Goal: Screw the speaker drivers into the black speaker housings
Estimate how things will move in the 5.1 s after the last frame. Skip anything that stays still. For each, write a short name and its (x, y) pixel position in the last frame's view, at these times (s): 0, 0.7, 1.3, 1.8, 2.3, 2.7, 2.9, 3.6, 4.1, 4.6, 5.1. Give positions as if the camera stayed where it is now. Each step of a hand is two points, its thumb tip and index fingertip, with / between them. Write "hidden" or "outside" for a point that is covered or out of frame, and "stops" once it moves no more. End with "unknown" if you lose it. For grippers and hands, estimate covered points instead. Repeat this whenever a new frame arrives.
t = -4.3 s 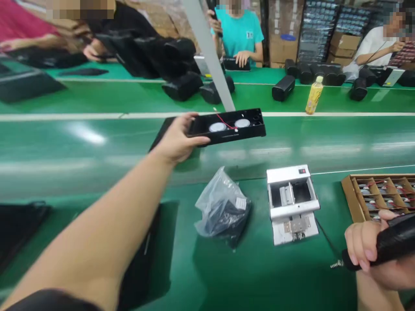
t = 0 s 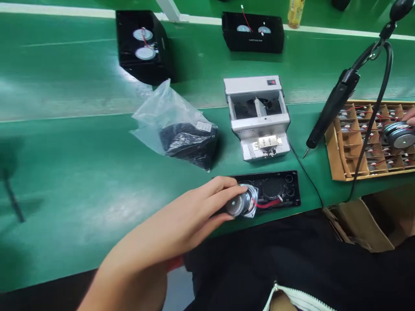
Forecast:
round silver speaker driver with red wire: (241, 201) (242, 191) (247, 192) stops
round silver speaker driver with red wire: (398, 135) (371, 145) (411, 166) (295, 189) (275, 189) (273, 188) stops
left hand: (225, 209)/(249, 192) (233, 198)/(242, 185) (235, 196)/(245, 190) (256, 191)/(260, 198) (236, 194)/(239, 201) (231, 199)/(246, 195) (234, 198)/(247, 194) (239, 199)/(249, 191) stops
right hand: (401, 112)/(396, 124) (372, 150)/(387, 132) (383, 177)/(407, 150) (297, 200)/(291, 179) (279, 197)/(270, 183) (279, 199)/(269, 181) (277, 199)/(269, 183) stops

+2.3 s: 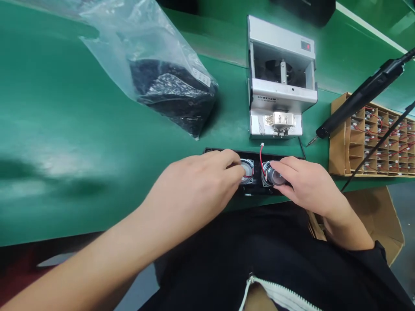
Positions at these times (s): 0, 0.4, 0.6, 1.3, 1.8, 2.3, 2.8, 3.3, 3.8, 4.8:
left hand: (234, 171)/(234, 181) (227, 177)/(242, 175) (231, 176)/(243, 175) (236, 178)/(245, 172) (234, 178)/(245, 170) (235, 179)/(243, 173) (236, 178)/(245, 171) (237, 176)/(244, 173) (236, 175)/(243, 172) (226, 179)/(242, 174)

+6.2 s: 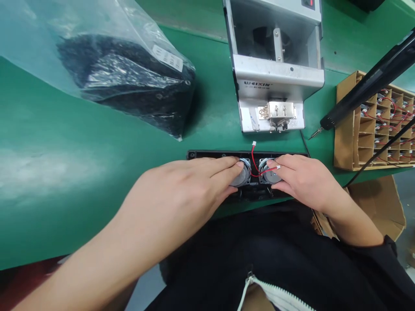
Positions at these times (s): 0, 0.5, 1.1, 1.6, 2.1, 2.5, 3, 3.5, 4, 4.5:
black speaker housing: (249, 175) (249, 175) (231, 175) (221, 169) stops
round silver speaker driver with red wire: (239, 173) (238, 173) (220, 175) hidden hidden hidden hidden hidden hidden hidden
round silver speaker driver with red wire: (270, 171) (272, 171) (257, 163) stops
black electric screwdriver: (368, 85) (368, 85) (379, 97) (403, 120) (394, 127) (408, 125) outside hidden hidden hidden
left hand: (230, 181)/(240, 171) (231, 178)/(235, 162) (221, 178)/(222, 164) (252, 170)/(254, 158) (249, 169)/(254, 159) (247, 170)/(254, 157) (250, 172)/(259, 158) stops
right hand: (272, 185)/(266, 165) (273, 192)/(268, 165) (384, 101)/(353, 101) outside/(413, 78) outside/(406, 69) outside unknown

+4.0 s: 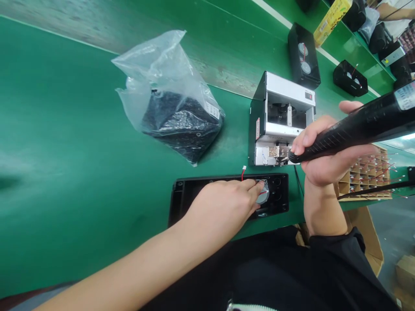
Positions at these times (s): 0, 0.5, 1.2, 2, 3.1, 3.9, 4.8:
black electric screwdriver: (357, 128) (362, 148) (366, 215) (349, 177) (328, 172) (327, 174) (361, 138)
left hand: (251, 199)/(258, 189) (251, 201)/(259, 188) (276, 207)/(277, 214) (261, 199)/(259, 188) (257, 202)/(258, 187) (254, 199)/(256, 191) (256, 199)/(259, 187)
right hand: (374, 152)/(336, 110) (388, 168)/(360, 116) outside (412, 209)/(364, 153) (341, 196)/(306, 153) (315, 204)/(298, 156) (385, 144)/(357, 111)

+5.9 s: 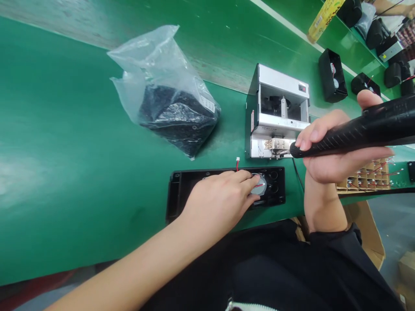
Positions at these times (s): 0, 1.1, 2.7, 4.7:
black electric screwdriver: (360, 130) (368, 194) (336, 202) (325, 233)
right hand: outside/(359, 97) outside/(405, 156) (392, 261)/(339, 183) (321, 274)/(308, 199)

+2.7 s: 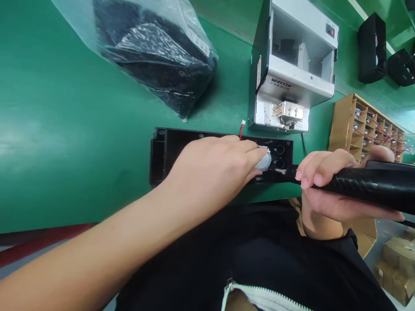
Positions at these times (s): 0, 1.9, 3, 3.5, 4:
black speaker housing: (222, 158) (222, 158) (222, 158) (243, 170) (242, 166)
black electric screwdriver: (363, 183) (351, 218) outside (381, 161) (330, 129)
left hand: (254, 167)/(259, 159) (258, 169)/(262, 159) (231, 188)/(225, 127) (232, 202)/(210, 131) (230, 188)/(210, 128)
right hand: outside/(382, 155) (338, 264)/(331, 174) unknown

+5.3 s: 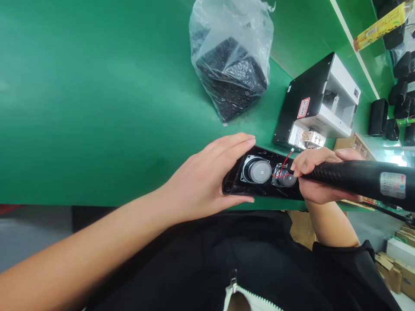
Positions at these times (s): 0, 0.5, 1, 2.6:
black electric screwdriver: (360, 178) (390, 155) hidden (352, 217)
right hand: (366, 214)/(339, 153) outside unknown

